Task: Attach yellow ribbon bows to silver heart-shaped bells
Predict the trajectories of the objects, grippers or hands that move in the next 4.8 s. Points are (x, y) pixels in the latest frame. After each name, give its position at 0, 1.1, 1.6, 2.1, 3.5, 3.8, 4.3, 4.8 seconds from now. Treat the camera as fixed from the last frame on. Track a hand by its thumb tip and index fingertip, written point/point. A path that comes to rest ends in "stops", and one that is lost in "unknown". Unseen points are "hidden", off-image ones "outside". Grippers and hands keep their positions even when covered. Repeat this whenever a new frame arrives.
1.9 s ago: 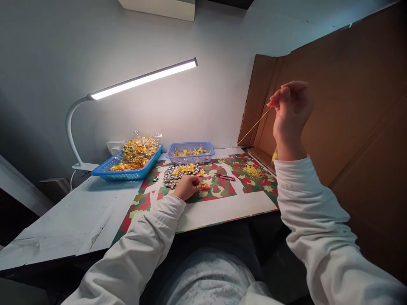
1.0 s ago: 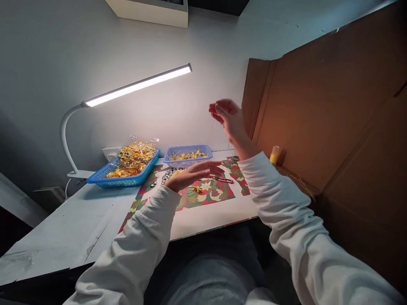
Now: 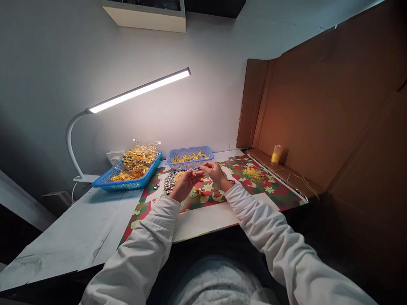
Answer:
thin yellow ribbon string: (198, 170) (198, 172) (207, 169) (209, 171) (218, 170) (219, 170) hidden hidden
left hand: (194, 168)/(194, 177) (196, 174)/(196, 183) (193, 184)/(200, 185) (192, 184)/(195, 184) (199, 186)/(197, 190) (197, 184)/(196, 187) (193, 180)/(192, 186) (194, 185)/(193, 188)
right hand: (201, 167)/(202, 170) (206, 171)/(206, 173) (221, 160)/(220, 162) (224, 159)/(223, 161) (230, 154)/(228, 159) (231, 154)/(230, 158) (236, 157)/(234, 159) (246, 157)/(243, 157)

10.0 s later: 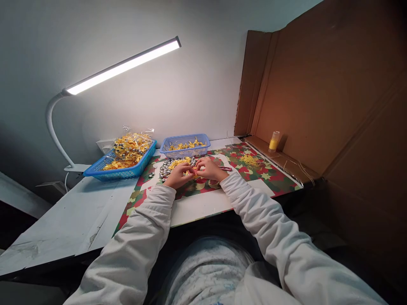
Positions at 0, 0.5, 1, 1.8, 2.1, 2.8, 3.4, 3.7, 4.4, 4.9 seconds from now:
left hand: (194, 174)/(193, 177) (194, 173)/(193, 177) (194, 173)/(193, 175) (193, 170)/(193, 171) (193, 170)/(193, 171) (193, 171)/(192, 174) (195, 171)/(194, 175) (196, 171)/(194, 173) (199, 171)/(194, 171) (199, 171)/(192, 167)
right hand: (197, 172)/(197, 174) (198, 169)/(199, 171) (197, 168)/(199, 170) (195, 168)/(197, 171) (195, 168)/(194, 171) (195, 168)/(195, 170) (195, 166)/(195, 168) (195, 166)/(195, 168) (196, 165)/(195, 167) (196, 162)/(196, 165)

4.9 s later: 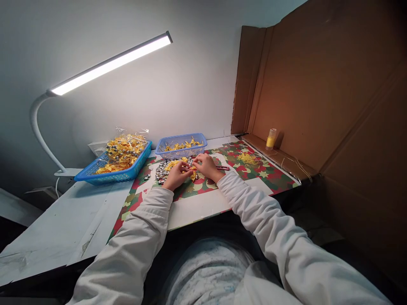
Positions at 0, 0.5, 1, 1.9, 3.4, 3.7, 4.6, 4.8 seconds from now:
thin yellow ribbon string: (193, 164) (193, 163) (194, 163) (205, 161) (203, 169) stops
left hand: (196, 171)/(189, 168) (196, 171)/(189, 168) (195, 172)/(190, 169) (193, 173)/(194, 174) (199, 180)/(199, 174) stops
right hand: (193, 163)/(193, 165) (193, 160)/(193, 163) (195, 159)/(194, 161) (215, 155)/(216, 155) (204, 169)/(211, 172) stops

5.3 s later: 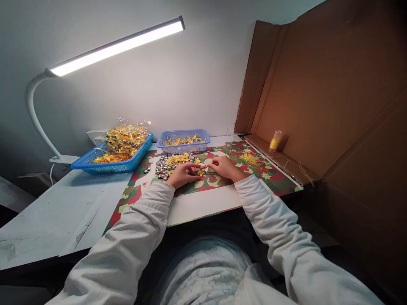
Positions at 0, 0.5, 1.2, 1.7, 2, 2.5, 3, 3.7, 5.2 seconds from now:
thin yellow ribbon string: (205, 166) (206, 159) (194, 165) (197, 160) (197, 162) (196, 162) (198, 163) hidden hidden
bunch of silver bells with yellow bows: (201, 173) (200, 171) (201, 172) (198, 162) stops
left hand: (201, 177)/(201, 168) (196, 171)/(197, 160) (186, 163)/(188, 163) (197, 163)/(194, 163) (195, 163)/(193, 163) (197, 166)/(195, 164) (200, 167)/(197, 168) (196, 163)/(193, 160) (197, 167)/(196, 169)
right hand: (207, 164)/(212, 169) (216, 159)/(220, 161) (203, 171)/(202, 172) (201, 163)/(201, 163) (200, 166)/(201, 167) (198, 164)/(198, 166) (202, 162)/(200, 165) (205, 160)/(207, 163) (198, 166)/(200, 169)

